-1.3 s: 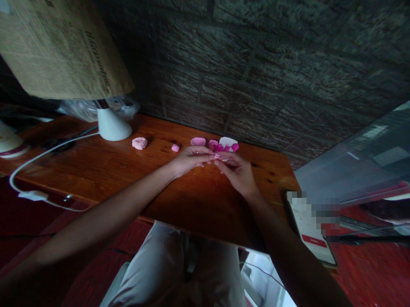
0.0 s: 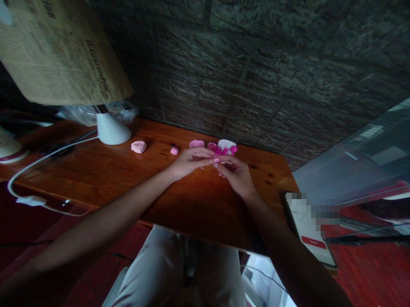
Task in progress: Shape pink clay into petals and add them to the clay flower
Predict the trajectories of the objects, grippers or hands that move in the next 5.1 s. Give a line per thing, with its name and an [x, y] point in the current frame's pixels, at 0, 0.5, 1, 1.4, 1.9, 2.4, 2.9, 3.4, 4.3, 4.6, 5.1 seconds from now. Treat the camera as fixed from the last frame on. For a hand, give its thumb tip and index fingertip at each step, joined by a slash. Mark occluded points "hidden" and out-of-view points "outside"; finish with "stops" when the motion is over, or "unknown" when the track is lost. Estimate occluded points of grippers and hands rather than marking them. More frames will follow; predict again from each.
pink clay petal: [217, 160] [216, 159] [217, 161] [217, 160] [214, 159] [213, 163] [211, 179] stops
small pink clay lump: [174, 151] [174, 151] [174, 151] [174, 151] [174, 151] [175, 150] [175, 150] [206, 160] [210, 166] [210, 161] [184, 149]
left hand: [216, 163]/[216, 157] [213, 160]/[215, 155] [214, 163]/[216, 159] [214, 162]/[215, 158] [209, 158]/[209, 155] [203, 158]/[203, 157] [179, 155]/[179, 152] [207, 168]/[208, 162] [211, 171]/[214, 167] [211, 167]/[212, 163] [187, 152]/[186, 151]
right hand: [214, 164]/[214, 160] [214, 164]/[214, 161] [213, 165]/[213, 161] [214, 165]/[213, 159] [216, 163]/[215, 161] [212, 166]/[212, 164] [211, 181]/[211, 180] [213, 165]/[209, 162] [212, 169]/[211, 167] [218, 162]/[216, 160] [220, 159]/[217, 158]

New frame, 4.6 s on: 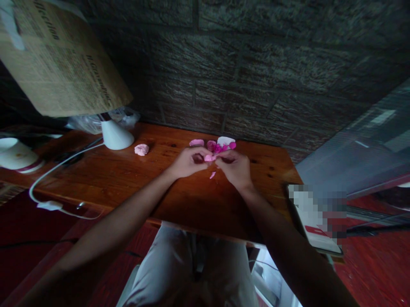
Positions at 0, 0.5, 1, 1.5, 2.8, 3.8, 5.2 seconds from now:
small pink clay lump: [209, 158] [184, 148] [179, 150] [173, 152] stops
left hand: [211, 164]/[211, 159] [188, 152]/[187, 150] [182, 150]/[179, 144] [212, 169]/[212, 167] [213, 162]/[215, 162] [213, 161]/[213, 161] [215, 177]/[214, 170]
right hand: [217, 158]/[215, 157] [219, 156]/[217, 155] [215, 160]/[215, 162] [219, 155]/[216, 156] [213, 163]/[211, 164] [214, 160]/[212, 161] [221, 157]/[220, 153]

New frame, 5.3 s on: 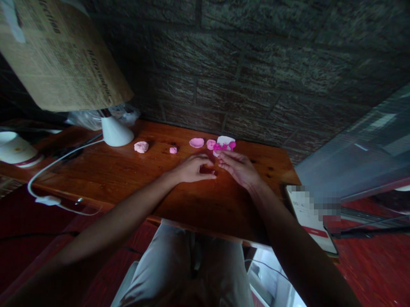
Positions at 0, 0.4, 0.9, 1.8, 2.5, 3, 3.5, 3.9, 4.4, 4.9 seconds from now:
pink clay petal: [214, 173] [214, 175] [211, 163] [209, 161] [209, 160] [208, 160] [208, 159] [209, 167] stops
left hand: [215, 178]/[214, 170] [213, 178]/[214, 177] [212, 168]/[212, 164] [211, 166]/[209, 162] [212, 167]/[209, 162] [211, 166]/[208, 162] [211, 166]/[208, 161] [211, 171]/[211, 169] [212, 162]/[213, 159] [212, 161]/[212, 157]
right hand: [220, 156]/[218, 152] [217, 162]/[215, 157] [220, 156]/[218, 154] [216, 157]/[214, 155] [214, 158]/[215, 153] [216, 158]/[214, 155] [213, 160]/[215, 156] [215, 161]/[214, 156] [212, 162]/[211, 159] [210, 162]/[209, 159]

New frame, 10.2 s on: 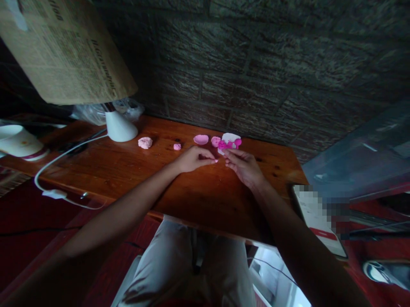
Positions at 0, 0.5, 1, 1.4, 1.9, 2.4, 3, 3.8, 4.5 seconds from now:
pink clay petal: [216, 161] [215, 153] stops
left hand: [216, 164]/[217, 163] [216, 156]/[215, 154] stops

